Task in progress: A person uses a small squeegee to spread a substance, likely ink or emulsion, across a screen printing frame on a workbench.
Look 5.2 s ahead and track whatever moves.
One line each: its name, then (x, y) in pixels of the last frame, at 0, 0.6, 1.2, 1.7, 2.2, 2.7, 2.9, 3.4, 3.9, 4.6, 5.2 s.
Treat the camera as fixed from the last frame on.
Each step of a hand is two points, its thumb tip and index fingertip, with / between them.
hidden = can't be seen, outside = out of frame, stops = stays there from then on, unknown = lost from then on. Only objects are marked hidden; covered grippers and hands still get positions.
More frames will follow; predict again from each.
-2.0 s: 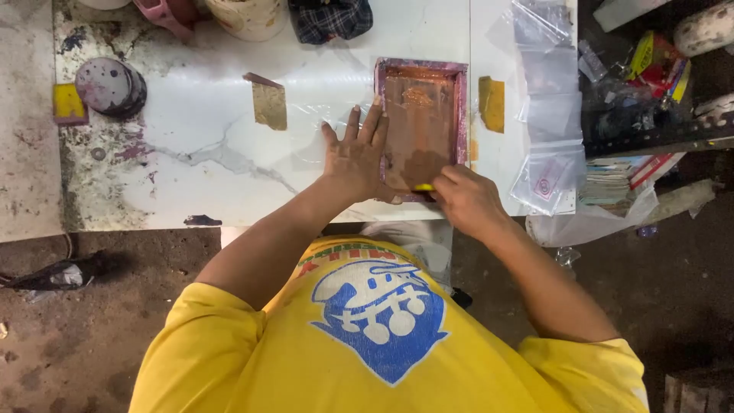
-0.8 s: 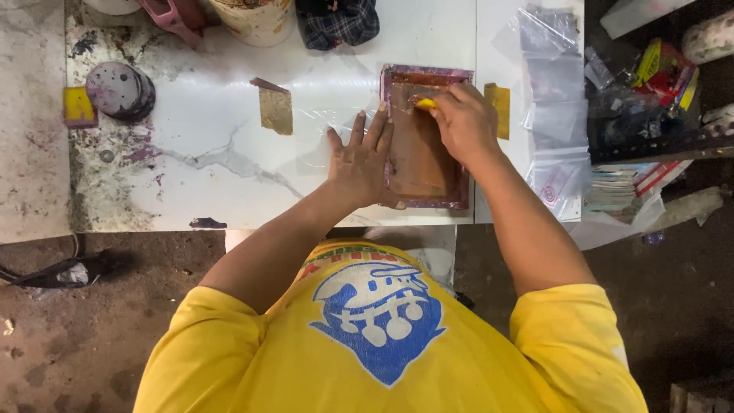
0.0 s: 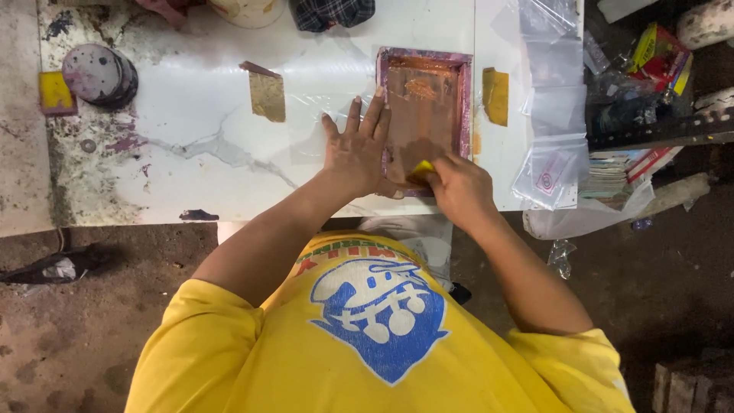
small yellow squeegee: (423, 170) (411, 95) (418, 163) (405, 93) (412, 179) (445, 70) (438, 78) (436, 84) (417, 161) (437, 120) (450, 82)
right hand: (425, 175)/(434, 176) (418, 102)/(423, 99) (422, 173)/(427, 171) (412, 97)/(420, 100) (418, 179)/(431, 180) (453, 79)/(454, 74) (441, 87)/(445, 83) (443, 96)/(447, 81) (433, 167)/(429, 164) (446, 122)/(447, 123) (457, 90)/(461, 87)

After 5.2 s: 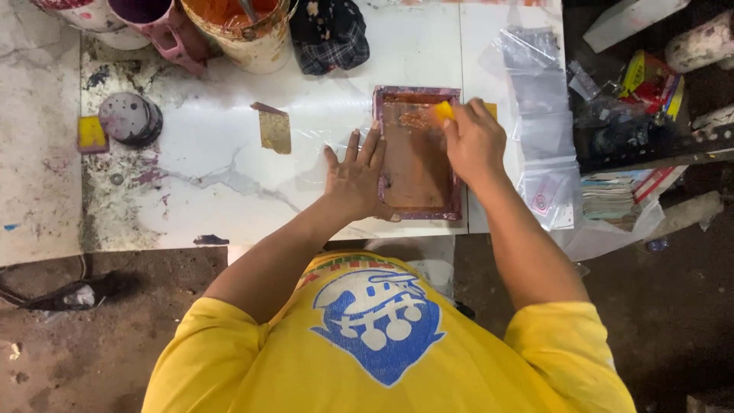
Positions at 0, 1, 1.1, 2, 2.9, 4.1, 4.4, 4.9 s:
small yellow squeegee: (442, 112) (425, 209) (425, 209) (425, 209) (425, 209) (425, 209) (416, 211) (326, 231)
pink-edged screen printing frame: (417, 154) (421, 151) (420, 150) (420, 153) (420, 156) (416, 152) (415, 152) (329, 164)
left hand: (401, 218)/(382, 142) (367, 206)/(337, 146) (368, 203)/(345, 150) (361, 189)/(349, 154) (360, 190)/(348, 157) (374, 150)/(365, 154) (372, 151)/(363, 155) (293, 154)/(274, 165)
right hand: (448, 119)/(452, 116) (458, 194)/(464, 187) (453, 195)/(463, 188) (447, 196)/(463, 192) (510, 181)/(504, 154) (496, 179)/(504, 128) (496, 176)/(504, 127) (496, 186)/(507, 132)

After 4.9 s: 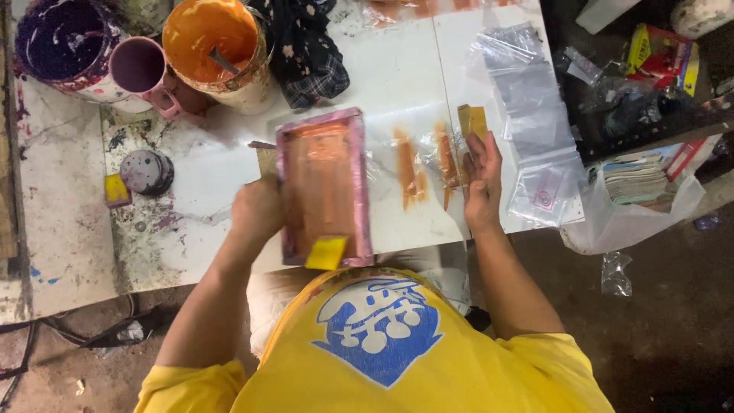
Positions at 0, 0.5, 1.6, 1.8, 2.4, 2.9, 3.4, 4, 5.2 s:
small yellow squeegee: (327, 252) (297, 244) (304, 255) (332, 245) (373, 231) (413, 231) (403, 240) (372, 244) (402, 230)
pink-edged screen printing frame: (325, 188) (277, 190) (295, 196) (320, 186) (359, 173) (403, 167) (388, 181) (350, 186) (391, 168)
left hand: (290, 184)/(275, 195) (235, 195)/(228, 207) (255, 196)/(248, 205) (278, 189)/(272, 198) (317, 177)/(310, 183) (331, 195)/(309, 163) (313, 181)/(292, 156) (289, 169)/(287, 167) (303, 182)/(300, 184)
right hand: (484, 190)/(493, 134) (495, 170)/(500, 138) (489, 168)/(489, 139) (410, 212)/(407, 207) (394, 213)/(407, 215) (436, 206)/(448, 218) (426, 214)/(436, 230) (391, 217)/(404, 224) (426, 208)/(438, 220)

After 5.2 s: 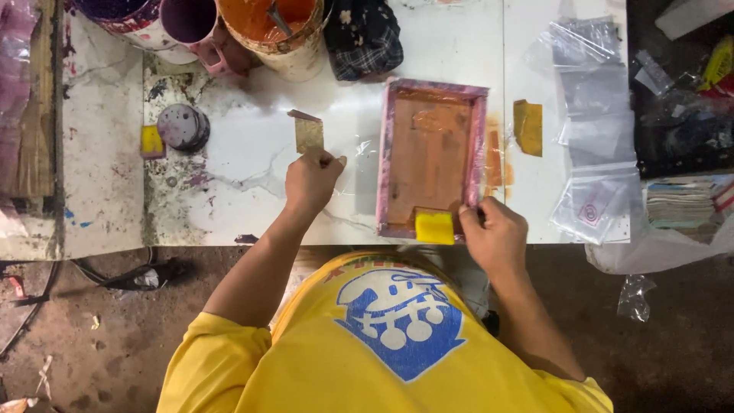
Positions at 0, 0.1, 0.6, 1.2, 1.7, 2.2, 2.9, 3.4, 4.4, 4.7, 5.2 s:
small yellow squeegee: (434, 226) (424, 229) (416, 226) (418, 229) (420, 232) (406, 239) (413, 236) (408, 235) (466, 228) (444, 230) (396, 220)
pink-edged screen printing frame: (432, 161) (418, 167) (408, 166) (411, 168) (410, 169) (386, 168) (396, 167) (394, 173) (472, 157) (446, 165) (384, 162)
left hand: (337, 162)/(333, 164) (334, 159)/(332, 163) (329, 145)/(318, 143) (327, 147)/(325, 150) (337, 145)/(333, 154) (337, 149)/(339, 159) (330, 146)/(327, 152) (334, 155)/(330, 155) (393, 184)/(377, 150) (379, 178)/(373, 153) (346, 191)/(338, 179)
right hand: (463, 208)/(474, 222) (454, 208)/(462, 223) (443, 206)/(452, 218) (447, 209)/(457, 223) (445, 211)/(456, 224) (432, 211)/(444, 226) (441, 206)/(453, 229) (435, 209)/(446, 231) (501, 214)/(508, 229) (470, 216)/(480, 227) (420, 199)/(431, 211)

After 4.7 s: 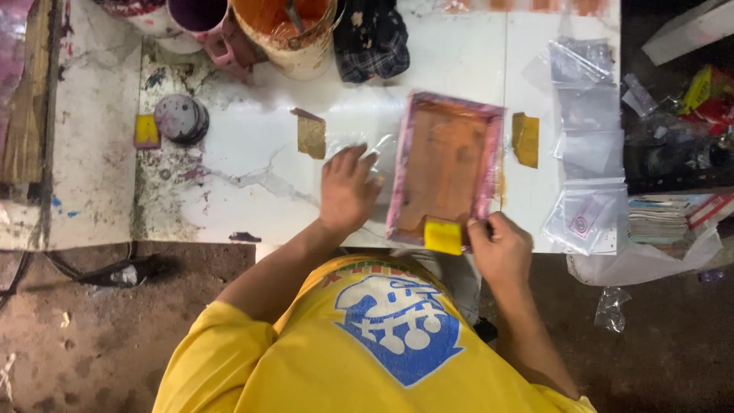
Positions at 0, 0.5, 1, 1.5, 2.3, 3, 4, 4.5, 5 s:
small yellow squeegee: (443, 235) (394, 224) (396, 223) (408, 224) (409, 217) stops
pink-edged screen printing frame: (447, 171) (385, 164) (392, 164) (402, 165) (403, 159) stops
left hand: (381, 180)/(376, 155) (347, 191)/(339, 179) (357, 190)/(343, 175) (367, 191)/(355, 176) (353, 186)/(355, 170) (354, 186)/(355, 167) stops
right hand: (469, 222)/(478, 233) (421, 203)/(431, 215) (422, 207)/(436, 204) (445, 205)/(447, 193) stops

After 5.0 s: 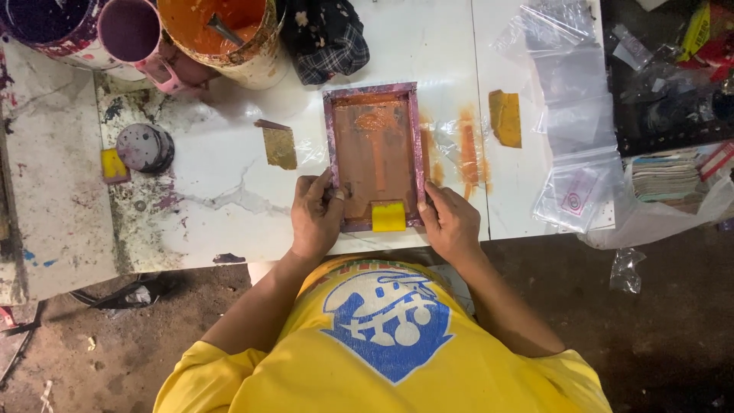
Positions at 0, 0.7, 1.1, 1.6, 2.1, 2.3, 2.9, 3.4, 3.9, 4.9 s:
small yellow squeegee: (388, 216) (388, 216) (388, 216) (383, 218) (387, 213) (387, 213) (388, 190) (390, 184) (394, 137) (387, 169)
left hand: (336, 195)/(329, 172) (338, 197)/(328, 170) (328, 208)/(319, 184) (352, 212)/(336, 186) (349, 210)/(326, 180) (328, 209)/(308, 188) (361, 211)/(343, 187) (359, 219)/(339, 160) (363, 229)/(339, 160) (356, 227)/(337, 152)
right hand: (419, 202)/(425, 185) (417, 205)/(423, 185) (426, 205)/(430, 186) (378, 245)/(378, 221) (389, 226)/(385, 218) (385, 229)/(384, 217) (393, 197)/(392, 191) (391, 195)/(396, 192) (395, 143)/(396, 133) (389, 180)/(399, 177)

